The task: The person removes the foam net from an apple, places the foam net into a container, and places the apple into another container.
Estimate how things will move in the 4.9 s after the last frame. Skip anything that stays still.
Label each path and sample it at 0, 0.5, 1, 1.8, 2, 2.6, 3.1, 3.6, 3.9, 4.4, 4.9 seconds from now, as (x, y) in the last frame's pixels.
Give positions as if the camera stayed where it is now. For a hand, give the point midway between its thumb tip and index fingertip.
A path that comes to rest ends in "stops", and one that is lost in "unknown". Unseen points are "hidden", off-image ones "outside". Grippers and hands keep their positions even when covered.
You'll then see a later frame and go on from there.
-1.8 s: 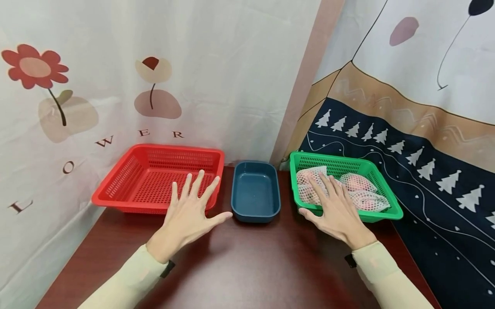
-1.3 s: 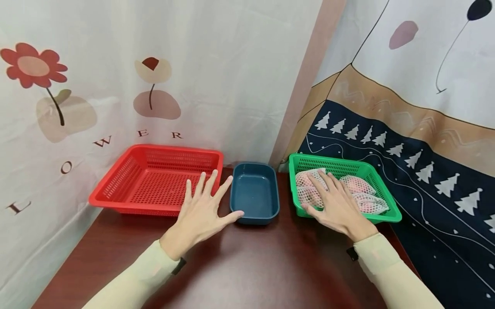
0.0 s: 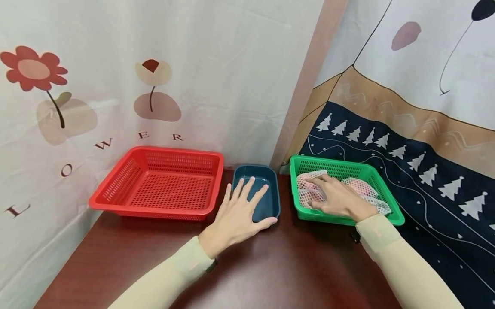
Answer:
left hand: (264, 202) (277, 202) (285, 201) (294, 196) (294, 196) unknown

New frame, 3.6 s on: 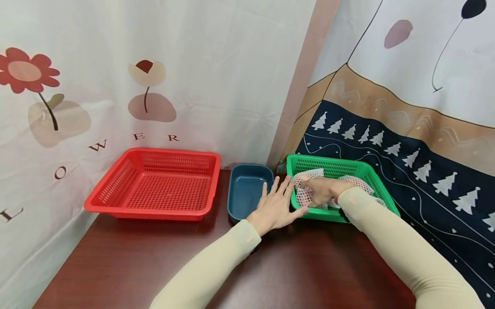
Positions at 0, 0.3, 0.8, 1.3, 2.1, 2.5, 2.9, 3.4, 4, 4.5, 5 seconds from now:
red-yellow apple: (306, 197) (306, 196) (307, 195) (310, 190) (315, 183) (314, 182) (308, 182) (300, 186) (287, 197) (277, 210) (267, 223)
white foam net: (305, 197) (305, 197) (306, 196) (308, 192) (312, 186) (311, 185) (306, 184) (297, 188) (286, 198) (276, 212) (265, 225)
right hand: (297, 197) (297, 197) (298, 196) (301, 190) (303, 185) (302, 183) (297, 183) (289, 186) (277, 196) (267, 210) (257, 223)

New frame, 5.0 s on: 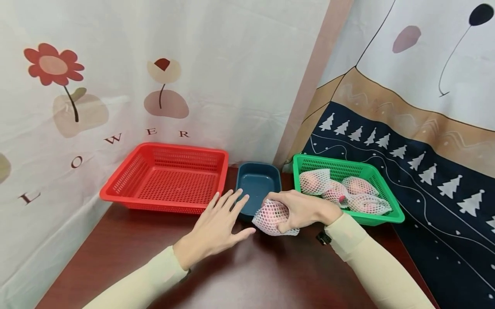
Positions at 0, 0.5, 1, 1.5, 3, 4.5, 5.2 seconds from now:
red-yellow apple: (274, 217) (270, 226) (267, 232) (266, 232) (264, 232) (268, 222) (265, 220)
white foam net: (272, 219) (268, 228) (265, 233) (264, 233) (263, 233) (266, 222) (268, 220)
left hand: (245, 213) (244, 225) (243, 228) (242, 228) (242, 227) (248, 219) (253, 220)
right hand: (264, 218) (260, 228) (257, 234) (256, 233) (255, 233) (259, 223) (257, 221)

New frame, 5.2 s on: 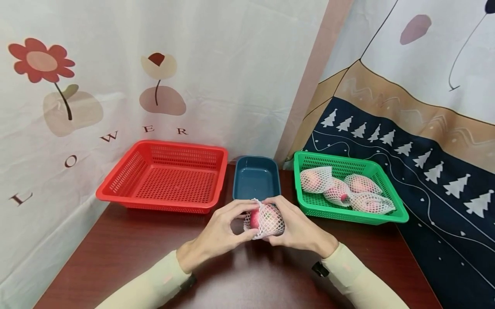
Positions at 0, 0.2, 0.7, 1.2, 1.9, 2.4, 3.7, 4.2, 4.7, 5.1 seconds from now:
red-yellow apple: (265, 221) (262, 220) (257, 220) (253, 219) (248, 214) (245, 211) (238, 205) stops
white foam net: (268, 221) (268, 220) (268, 219) (266, 219) (259, 215) (259, 210) (269, 200) (267, 182) (262, 171) (254, 164)
left hand: (252, 221) (254, 222) (256, 222) (253, 220) (248, 215) (244, 213) (239, 206) stops
right hand: (256, 222) (256, 221) (255, 218) (255, 218) (259, 216) (263, 212) (267, 193) (264, 178) (258, 165) (254, 159)

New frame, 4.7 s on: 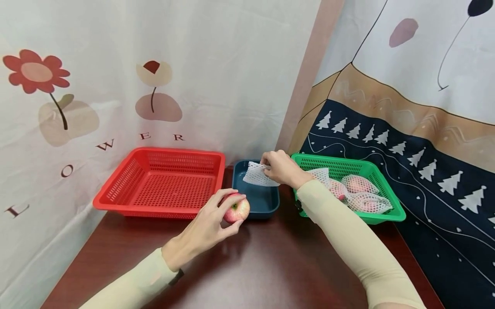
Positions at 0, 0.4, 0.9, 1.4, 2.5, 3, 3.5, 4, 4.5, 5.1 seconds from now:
red-yellow apple: (236, 209) (236, 208) (235, 209) (236, 209) (236, 210) (231, 203) (225, 194) (218, 184) (203, 172) (187, 163)
white foam net: (260, 174) (252, 167) (248, 165) (249, 177) (250, 181) (254, 181) stops
left hand: (237, 211) (237, 212) (235, 212) (237, 213) (237, 212) (232, 204) (226, 196) (217, 183) (201, 171) (185, 161)
right hand: (255, 168) (251, 162) (250, 165) (246, 183) (243, 186) (245, 184) (243, 189) (243, 191) (250, 192) (263, 190)

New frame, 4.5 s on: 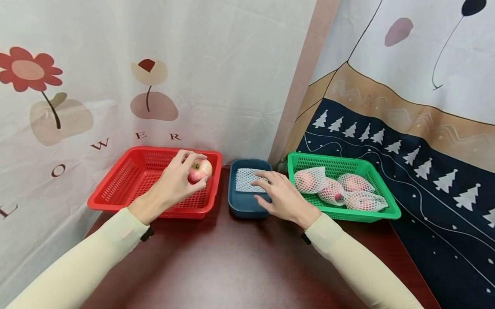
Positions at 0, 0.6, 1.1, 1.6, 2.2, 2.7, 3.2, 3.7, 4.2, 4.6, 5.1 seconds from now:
red-yellow apple: (200, 171) (183, 161) (172, 162) (166, 162) (160, 168) (158, 170) (156, 172) stops
left hand: (198, 170) (181, 161) (169, 160) (162, 159) (156, 160) (151, 162) unknown
right hand: (246, 192) (260, 189) (275, 186) (287, 185) (297, 182) (303, 179) (311, 176) (313, 175) (316, 173) stops

